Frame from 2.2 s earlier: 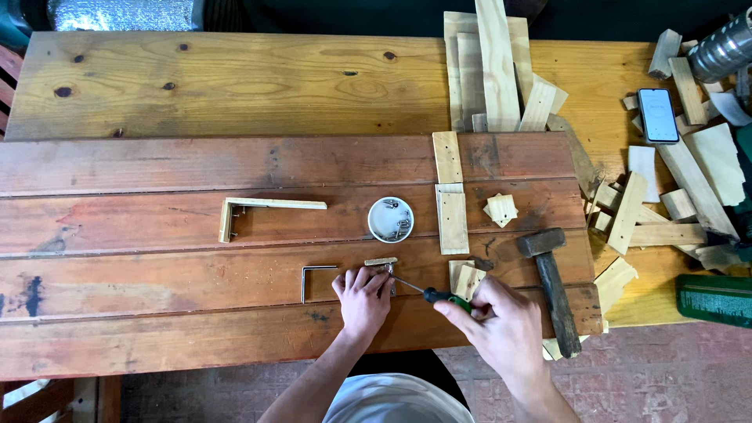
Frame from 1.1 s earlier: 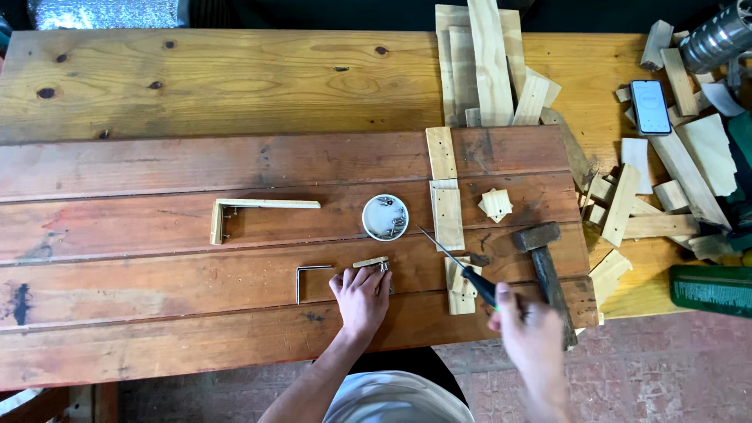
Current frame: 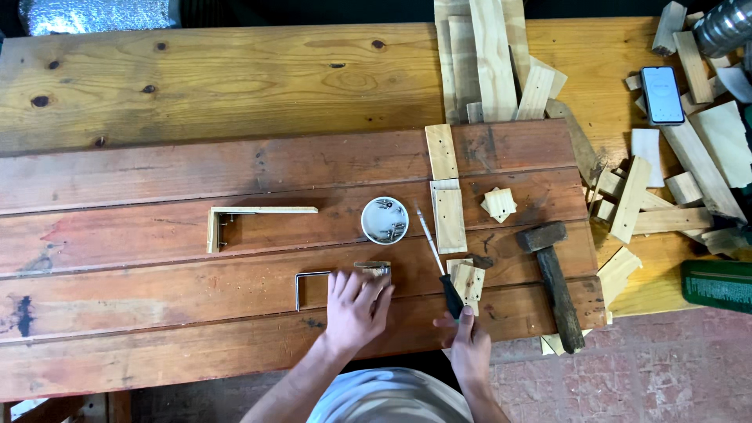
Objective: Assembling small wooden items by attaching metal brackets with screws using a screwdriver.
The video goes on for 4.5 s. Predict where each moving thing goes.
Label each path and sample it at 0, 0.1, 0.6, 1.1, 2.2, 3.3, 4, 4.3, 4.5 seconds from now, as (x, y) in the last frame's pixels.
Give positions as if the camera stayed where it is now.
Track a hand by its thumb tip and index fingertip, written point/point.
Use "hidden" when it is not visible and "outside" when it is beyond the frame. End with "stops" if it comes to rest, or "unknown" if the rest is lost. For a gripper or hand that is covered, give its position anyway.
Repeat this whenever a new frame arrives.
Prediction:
black and green screwdriver: (445, 278) (445, 279) (424, 283) (444, 271) stops
small L-shaped wooden assembly: (374, 267) (374, 267) (376, 277) (340, 272) (214, 229) (237, 236) stops
small square drilled wood block: (469, 282) (469, 282) (469, 282) (469, 282) (469, 282) (481, 277) (469, 252) (458, 232) (460, 233)
left hand: (385, 284)/(386, 282) (400, 275)/(390, 256) (370, 271)/(374, 266) (328, 292)/(325, 284) (225, 266)/(217, 258) (436, 291)/(444, 282) (467, 272)/(460, 246) (459, 246)/(446, 225) (463, 241)/(449, 225)
right hand: (470, 306)/(438, 323) (468, 305)/(442, 323) (423, 311)/(444, 339) (366, 288)/(371, 280) (251, 232)/(244, 222) (473, 285)/(478, 273) (487, 266)/(483, 260) (476, 241)/(471, 234) (475, 240)/(471, 235)

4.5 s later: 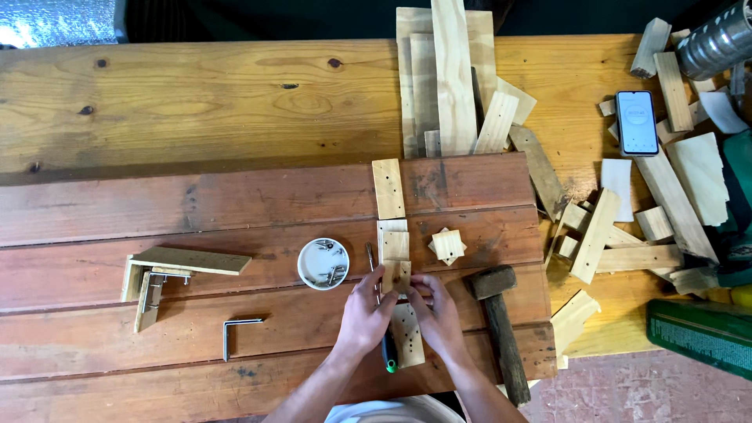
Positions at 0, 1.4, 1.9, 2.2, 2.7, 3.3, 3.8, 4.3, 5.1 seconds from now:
small square drilled wood block: (396, 277) (312, 379) (314, 363) (313, 365) (313, 365) (313, 365) (313, 365) (318, 365) (331, 350)
rectangular drilled wood slat: (395, 247) (395, 247) (395, 247) (395, 247) (395, 247) (395, 247) (395, 247) (318, 307) (307, 310)
metal L-bracket: (229, 324) (229, 324) (229, 324) (236, 320) (228, 325) (203, 338) (285, 318) (291, 310) (295, 309)
left hand: (394, 290)/(387, 267) (297, 407)/(305, 374) (270, 361)/(268, 348) (243, 334)/(227, 326) (222, 342)/(218, 326) (211, 340)/(210, 333) (292, 296)/(294, 292) (305, 328)/(291, 303) (278, 341)/(283, 307)
right hand: (409, 287)/(408, 279) (317, 400)/(327, 368) (317, 384)/(331, 350) (313, 374)/(323, 354) (311, 363)/(320, 347) (310, 349)/(316, 338) (321, 342)/(325, 332) (303, 386)/(331, 350) (342, 369)/(346, 354)

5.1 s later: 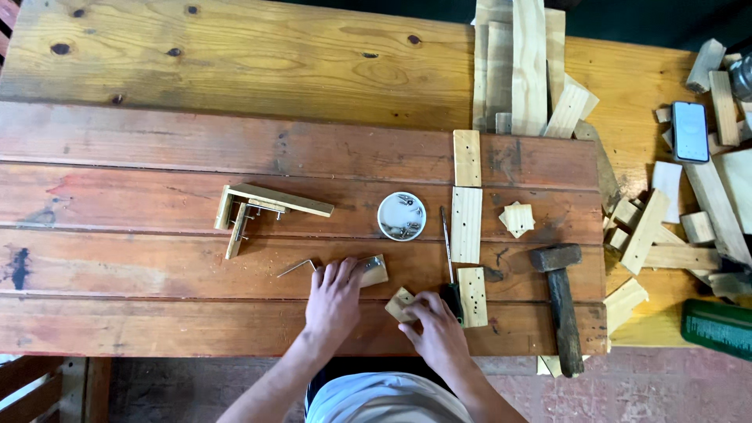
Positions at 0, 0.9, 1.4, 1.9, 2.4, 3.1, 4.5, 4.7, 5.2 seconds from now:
small square drilled wood block: (402, 305) (395, 327) stops
rectangular drilled wood slat: (367, 273) (373, 266) (379, 269) (376, 268) (377, 267) (378, 265) (379, 267) (378, 264) (379, 261)
metal L-bracket: (370, 263) (378, 286) (380, 289) (385, 287) (387, 287) (388, 289) stops
left hand: (347, 294)/(356, 261) (365, 308)/(369, 290) (362, 304)/(382, 285) (370, 304)/(389, 286) (376, 303)/(385, 284) (372, 303)/(379, 277) (368, 293)/(371, 273) (372, 290)/(378, 273) (385, 279)/(385, 273)
right hand: (402, 329)/(408, 315) (400, 292)/(388, 279) (402, 294)/(389, 280) (398, 293)/(386, 279) (401, 311)/(391, 300) (408, 295)/(406, 288) (393, 277)/(393, 267) (392, 278)/(389, 273) (401, 281)/(390, 283)

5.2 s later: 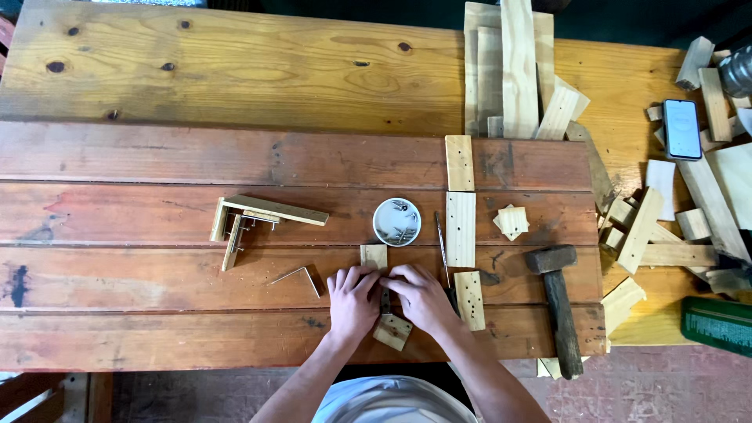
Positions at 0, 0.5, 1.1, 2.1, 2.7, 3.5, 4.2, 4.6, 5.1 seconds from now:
black and green screwdriver: (447, 277) (447, 291) (450, 302) (435, 293) (418, 297) (409, 313) (417, 308) (419, 316) (439, 314)
right hand: (396, 285)/(385, 288) (440, 315)/(460, 292) (463, 311)/(474, 292) (444, 298)/(456, 278) (431, 309)/(442, 287) (418, 325)/(438, 311) (442, 314)/(431, 301) (418, 322)/(441, 304) (401, 305)/(459, 307)

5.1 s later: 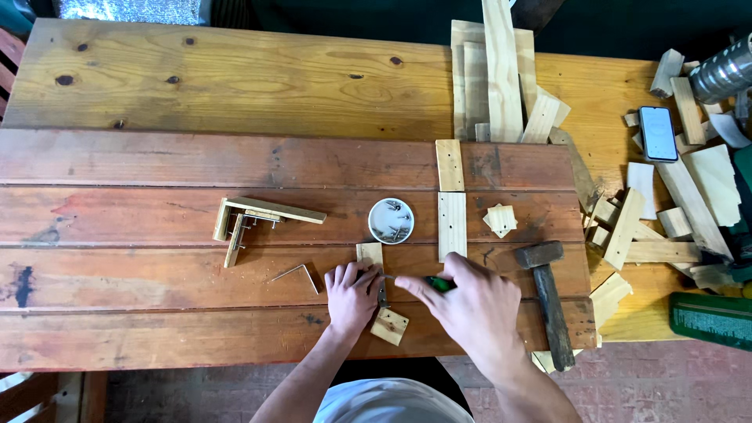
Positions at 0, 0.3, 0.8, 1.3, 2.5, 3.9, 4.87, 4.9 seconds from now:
black and green screwdriver: (430, 282) (432, 285) (449, 274) (427, 255) (419, 252) (419, 252) (439, 263) (439, 264)
metal L-bracket: (382, 290) (382, 291) (383, 294) (384, 291) (384, 288) (374, 273) stops
round white dish of screws: (391, 221) (391, 221) (391, 221) (391, 221) (397, 222) (397, 250) stops
right hand: (396, 289)/(451, 291) (414, 288)/(431, 276) (440, 304)/(445, 297) (413, 281)/(412, 273) (399, 240)/(405, 240) (384, 282)/(380, 282) (416, 297)/(431, 282) (419, 298)/(436, 283)

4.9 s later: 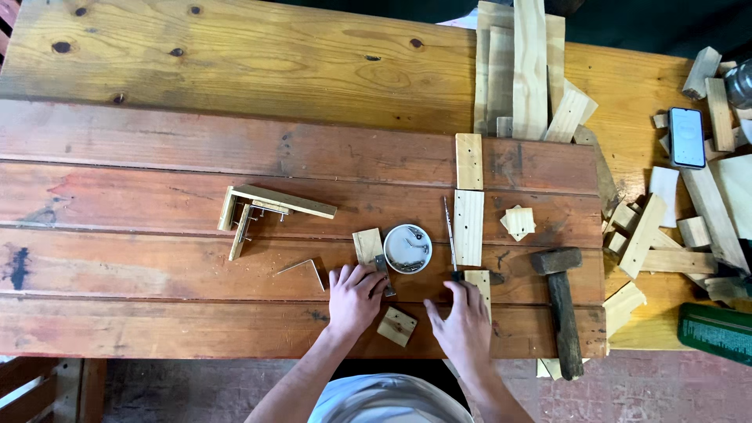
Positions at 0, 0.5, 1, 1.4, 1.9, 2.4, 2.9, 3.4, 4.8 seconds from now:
black and green screwdriver: (455, 273) (473, 271) (449, 304) (442, 301) (428, 299) (421, 302) (423, 308) (423, 307) (487, 311)
right hand: (427, 300)/(446, 286) (475, 289)/(490, 284) (467, 323)/(475, 299) (453, 317)/(456, 296) (430, 315)/(449, 286) (453, 314)/(447, 295) (442, 314)/(453, 301) (430, 309)/(449, 300) (492, 330)/(505, 311)

